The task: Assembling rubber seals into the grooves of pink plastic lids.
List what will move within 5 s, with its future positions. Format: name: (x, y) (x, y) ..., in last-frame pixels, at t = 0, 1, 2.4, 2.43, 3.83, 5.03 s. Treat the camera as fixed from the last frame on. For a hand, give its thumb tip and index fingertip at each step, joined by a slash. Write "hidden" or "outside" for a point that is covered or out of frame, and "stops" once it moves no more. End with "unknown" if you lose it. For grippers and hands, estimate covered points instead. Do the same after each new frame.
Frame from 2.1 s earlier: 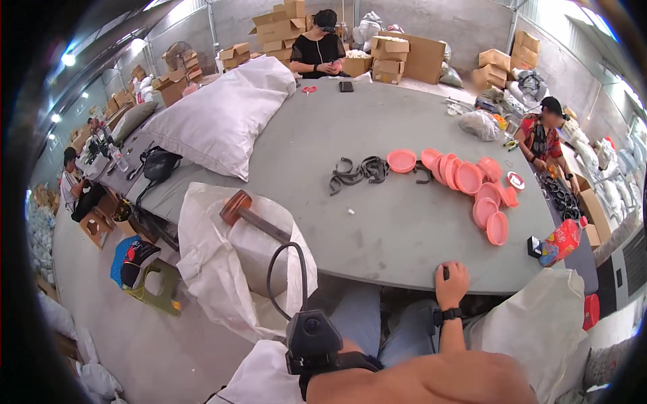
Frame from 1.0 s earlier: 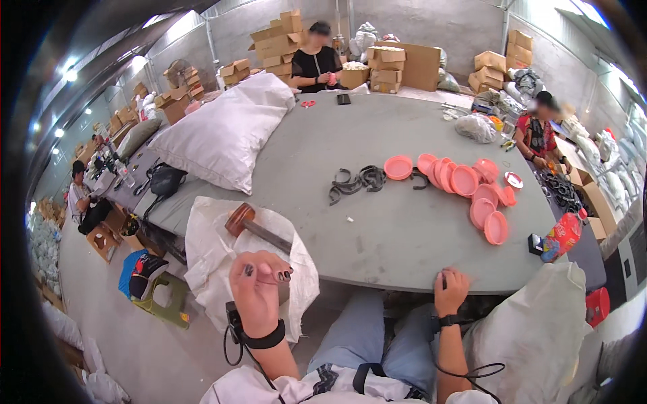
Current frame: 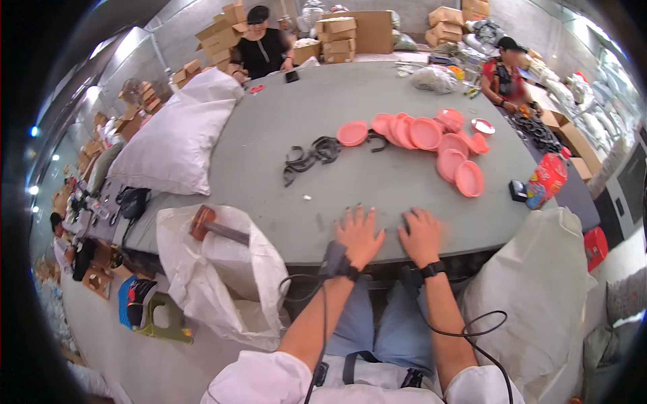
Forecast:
pink plastic lid: (469, 179) (469, 179) (469, 179) (469, 179) (469, 179) (373, 209)
left hand: (381, 232)/(370, 210) (338, 202)/(324, 186) (327, 203)/(324, 200) (327, 203)/(325, 199) (335, 201)/(333, 202) (337, 200)/(332, 194)
right hand: (403, 225)/(410, 217) (404, 211)/(416, 192) (413, 209)/(418, 203) (414, 209)/(420, 202) (429, 199)/(434, 197) (388, 191)/(385, 192)

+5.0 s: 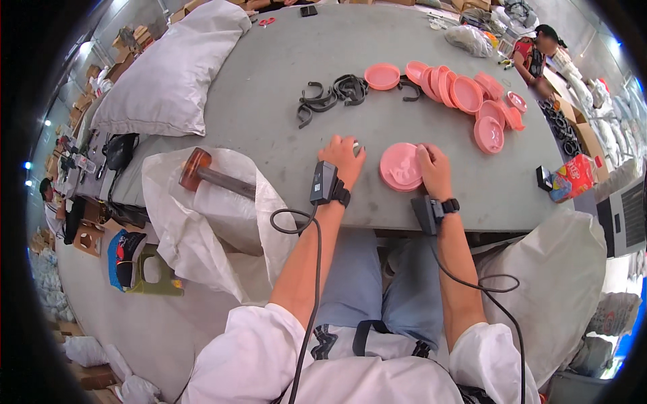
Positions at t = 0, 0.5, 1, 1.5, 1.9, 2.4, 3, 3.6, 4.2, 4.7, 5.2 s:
pink plastic lid: (402, 166) (401, 170) (401, 170) (401, 170) (401, 168) (399, 172) (394, 188) (392, 188) (391, 188) (397, 189) (407, 187)
black curved strip: (411, 90) (411, 90) (411, 90) (415, 98) (426, 168) (415, 184) (417, 195) (403, 186) (405, 184) (406, 186) (420, 180)
left hand: (359, 148)/(353, 140) (355, 147)/(352, 142) (396, 108)/(395, 93) (405, 111)/(406, 105) (407, 168)/(411, 153) (402, 195)/(392, 170) (398, 217)/(394, 191) (399, 216)/(385, 199) (391, 212)/(386, 203) (395, 211)/(385, 203) (401, 209)/(388, 201)
right hand: (421, 147)/(415, 147) (427, 143)/(425, 151) (433, 149)/(428, 153) (431, 150)/(432, 148) (413, 175)/(418, 169) (411, 185)/(418, 185) (407, 217)/(413, 210) (408, 212)/(408, 199) (408, 213)/(407, 201) (411, 213)/(406, 201) (414, 169)/(412, 165)

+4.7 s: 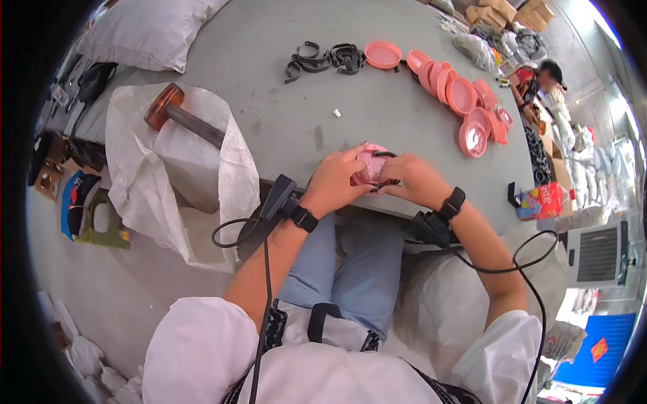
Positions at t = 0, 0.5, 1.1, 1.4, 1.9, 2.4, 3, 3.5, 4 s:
pink plastic lid: (373, 167) (384, 168) (385, 167) (389, 166) (388, 168) (380, 170) (359, 163) (365, 171) (371, 179)
black curved strip: (386, 165) (400, 164) (399, 164) (405, 166) (405, 169) (396, 171) (363, 166) (364, 162) (365, 157)
left hand: (367, 189)/(359, 178) (374, 188)/(362, 176) (376, 188)/(364, 175) (376, 189)/(367, 177) (375, 190)/(367, 176) (383, 191)/(371, 171) (368, 180)/(363, 156) (370, 181)/(360, 153) (373, 183)/(349, 129)
right hand: (385, 194)/(382, 181) (395, 151)/(393, 147) (384, 150)/(389, 144) (382, 152)/(392, 145) (379, 153)/(390, 150) (388, 156)/(399, 153) (393, 134)/(390, 136) (372, 138)/(374, 141) (413, 153)/(405, 146)

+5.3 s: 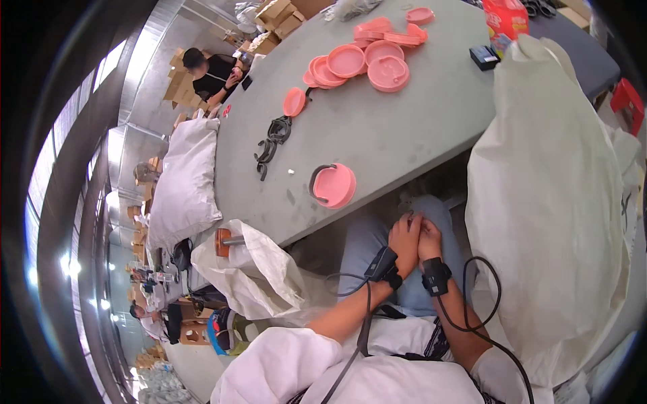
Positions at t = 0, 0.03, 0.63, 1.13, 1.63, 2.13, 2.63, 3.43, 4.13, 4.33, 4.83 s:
pink plastic lid: (334, 186) (334, 186) (346, 175) (349, 175) (355, 174) (287, 211) hidden hidden hidden hidden hidden
pink plastic lid: (387, 73) (387, 73) (387, 73) (387, 73) (387, 73) (387, 73) (383, 71) (394, 69) (400, 77) (403, 75) (317, 176)
black curved strip: (315, 175) (315, 175) (336, 164) (335, 163) (338, 161) (264, 204) hidden hidden hidden hidden hidden
left hand: (419, 232)/(420, 212) (418, 232)/(419, 212) (354, 174)/(321, 155) (359, 181)/(314, 158) (365, 189)/(323, 168) (300, 230)/(248, 218) (277, 280)/(256, 276) (307, 210)/(295, 198) (320, 195)/(302, 184) (320, 196)/(304, 184) (329, 196)/(306, 183)
right hand: (416, 222)/(413, 219) (416, 223)/(412, 219) (423, 218)/(418, 216) (422, 220)/(417, 218) (418, 222)/(416, 222) (411, 205)/(410, 205) (368, 96)/(368, 80) (392, 89)/(400, 71) (393, 101)/(398, 78) (393, 93)/(399, 74) (309, 150)/(311, 143)

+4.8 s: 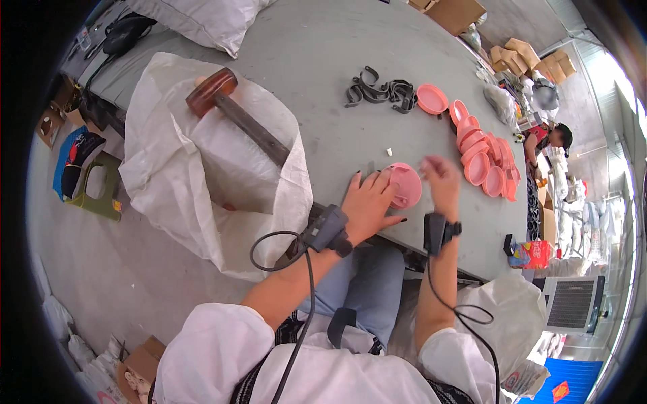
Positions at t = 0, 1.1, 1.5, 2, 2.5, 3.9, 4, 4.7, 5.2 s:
black curved strip: hidden (417, 188) (412, 187) (411, 186) (413, 197) (417, 199) (417, 199) (419, 200) (422, 204)
left hand: (399, 216)/(395, 183) (397, 219)/(390, 192) (394, 213)/(389, 196) (387, 205)/(390, 196) (390, 206)/(387, 196) (389, 208)/(389, 199) (389, 208)/(389, 199) (388, 211)/(390, 202) (388, 212)/(391, 204)
right hand: (422, 164)/(423, 158) (406, 212)/(410, 205) (401, 209)/(408, 202) (402, 211)/(407, 202) (415, 180)/(416, 179) (404, 179)/(415, 176) stops

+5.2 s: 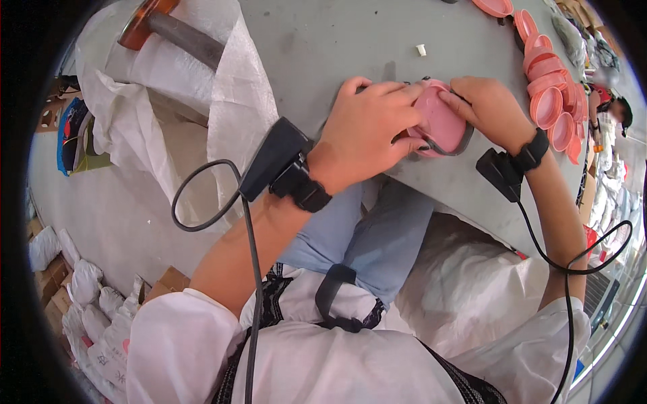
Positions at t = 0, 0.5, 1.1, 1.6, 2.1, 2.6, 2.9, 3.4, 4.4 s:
pink plastic lid: (438, 119) (426, 124) (413, 138) (405, 126) (392, 127) (343, 128) (204, 115) hidden hidden
pink plastic lid: (546, 107) (546, 107) (546, 107) (546, 107) (546, 107) (526, 93) (538, 98) (462, 104) (457, 115)
black curved strip: (464, 136) (444, 140) (419, 150) (406, 134) (414, 92) (329, 75) (181, 93) hidden hidden
black curved strip: outside outside outside outside outside outside outside outside (501, 46)
left hand: (410, 143)/(416, 131) (422, 157)/(417, 110) (413, 164)/(408, 111) (402, 146)/(416, 91) (407, 151)/(419, 72) (334, 122)/(323, 67) (187, 119)/(167, 99) (208, 124)/(190, 93) (446, 145)/(445, 118)
right hand: (443, 97)/(456, 97) (446, 135)/(453, 112) (435, 131)/(432, 104) (444, 114)/(432, 105) (412, 86)/(421, 87) (511, 105)/(533, 115) (523, 102)/(530, 105) (498, 111)/(489, 105) (483, 66)/(487, 55)

